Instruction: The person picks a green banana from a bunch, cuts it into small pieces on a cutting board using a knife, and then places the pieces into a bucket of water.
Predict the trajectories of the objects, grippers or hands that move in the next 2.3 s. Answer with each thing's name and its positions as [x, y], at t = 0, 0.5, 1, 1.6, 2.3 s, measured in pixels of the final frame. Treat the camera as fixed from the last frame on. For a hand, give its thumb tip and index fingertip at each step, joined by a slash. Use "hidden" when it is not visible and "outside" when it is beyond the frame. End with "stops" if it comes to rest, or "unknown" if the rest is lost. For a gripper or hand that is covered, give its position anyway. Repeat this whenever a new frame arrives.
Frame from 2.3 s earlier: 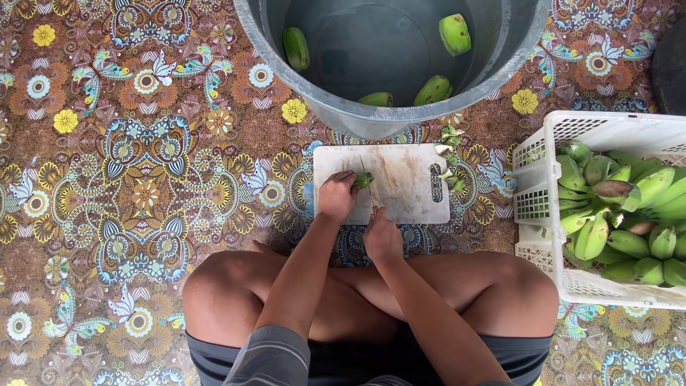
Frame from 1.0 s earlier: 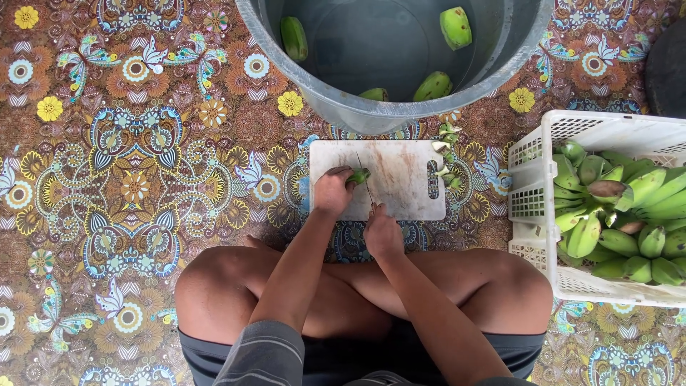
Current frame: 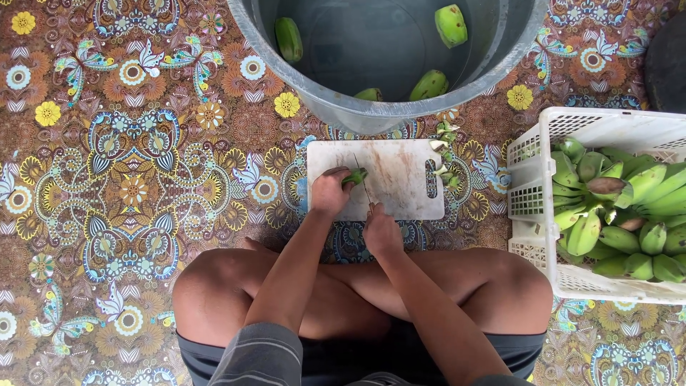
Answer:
right hand: [371, 215]/[382, 206] [372, 214]/[383, 205] [373, 218]/[382, 209] [372, 210]/[376, 209] [375, 222]/[380, 220]

